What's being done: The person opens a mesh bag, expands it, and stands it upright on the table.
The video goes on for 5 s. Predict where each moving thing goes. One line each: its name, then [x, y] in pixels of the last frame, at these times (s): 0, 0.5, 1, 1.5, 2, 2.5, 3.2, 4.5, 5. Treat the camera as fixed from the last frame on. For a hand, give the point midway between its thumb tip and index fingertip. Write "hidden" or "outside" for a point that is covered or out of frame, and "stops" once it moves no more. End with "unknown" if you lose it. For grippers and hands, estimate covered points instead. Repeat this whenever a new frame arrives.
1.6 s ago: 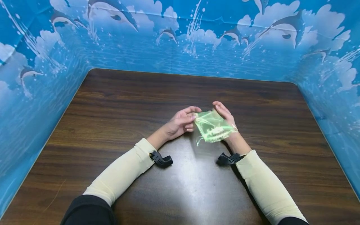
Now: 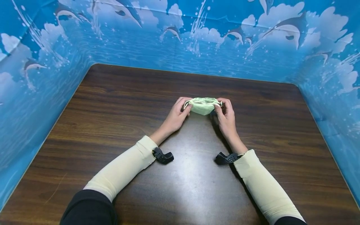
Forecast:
green mesh drawstring bag: [202, 106] [202, 104] [202, 106] [206, 110] [208, 127] [208, 120] [208, 125] [200, 126] [208, 108]
left hand: [189, 102] [186, 100] [187, 103] [193, 108] [194, 111] [193, 102] [195, 106] [189, 107] [192, 106]
right hand: [211, 102] [215, 101] [208, 105] [211, 104] [203, 109] [207, 108] [204, 107] [198, 110] [209, 105]

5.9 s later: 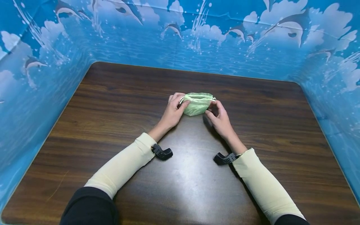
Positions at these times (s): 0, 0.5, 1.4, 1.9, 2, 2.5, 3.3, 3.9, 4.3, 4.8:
green mesh drawstring bag: [197, 104] [196, 107] [209, 98] [210, 96] [209, 99] [206, 100] [202, 104] [198, 95] [199, 95] [200, 102]
left hand: [185, 98] [172, 93] [190, 102] [189, 100] [187, 100] [185, 97] [187, 101] [187, 101] [187, 101] [194, 111]
right hand: [203, 106] [204, 105] [213, 101] [213, 102] [213, 102] [210, 103] [208, 104] [203, 105] [206, 106] [203, 110]

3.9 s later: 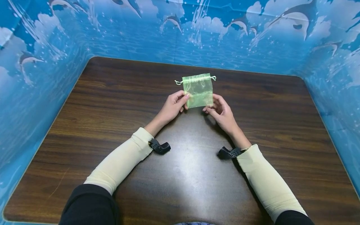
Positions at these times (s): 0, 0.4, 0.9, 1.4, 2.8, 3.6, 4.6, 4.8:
green mesh drawstring bag: [199, 91] [200, 92] [201, 98] [201, 102] [207, 94] [199, 97] [200, 103] [199, 108]
left hand: [187, 97] [187, 97] [194, 108] [191, 110] [188, 105] [185, 95] [179, 95] [180, 96]

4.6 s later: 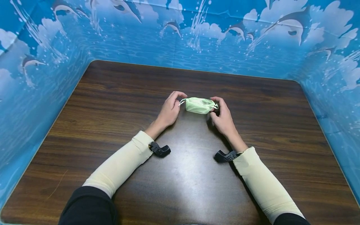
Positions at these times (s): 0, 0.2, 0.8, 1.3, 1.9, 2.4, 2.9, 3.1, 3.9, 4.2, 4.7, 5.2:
green mesh drawstring bag: [199, 106] [198, 110] [201, 103] [205, 101] [199, 107] [202, 130] [198, 127] [205, 121] [203, 135] [203, 125] [202, 107] [202, 104]
left hand: [178, 98] [179, 99] [185, 103] [188, 100] [187, 98] [196, 112] [194, 112] [194, 109] [195, 116] [189, 108] [183, 101] [183, 104]
right hand: [207, 105] [204, 107] [206, 105] [209, 102] [204, 104] [195, 113] [199, 118] [197, 114] [197, 119] [198, 112] [201, 106] [205, 104]

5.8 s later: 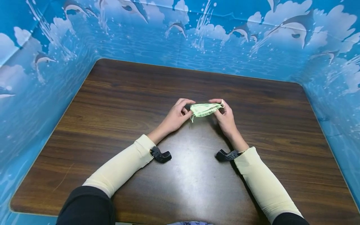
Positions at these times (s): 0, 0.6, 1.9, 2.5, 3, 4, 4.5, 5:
green mesh drawstring bag: [205, 110] [199, 100] [200, 104] [199, 104] [201, 103] [201, 102] [196, 97] [198, 104]
left hand: [190, 107] [188, 103] [183, 113] [184, 112] [184, 111] [187, 104] [182, 98] [184, 100]
right hand: [207, 104] [205, 105] [202, 112] [202, 109] [209, 111] [213, 108] [199, 109] [204, 104]

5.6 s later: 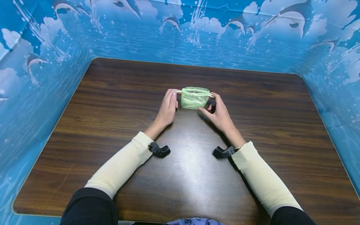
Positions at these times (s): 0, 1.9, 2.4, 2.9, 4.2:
green mesh drawstring bag: [195, 99] [202, 109] [200, 112] [201, 108] [203, 99]
left hand: [174, 92] [187, 99] [191, 104] [190, 102] [182, 97]
right hand: [200, 101] [202, 101] [196, 107] [198, 107] [203, 101]

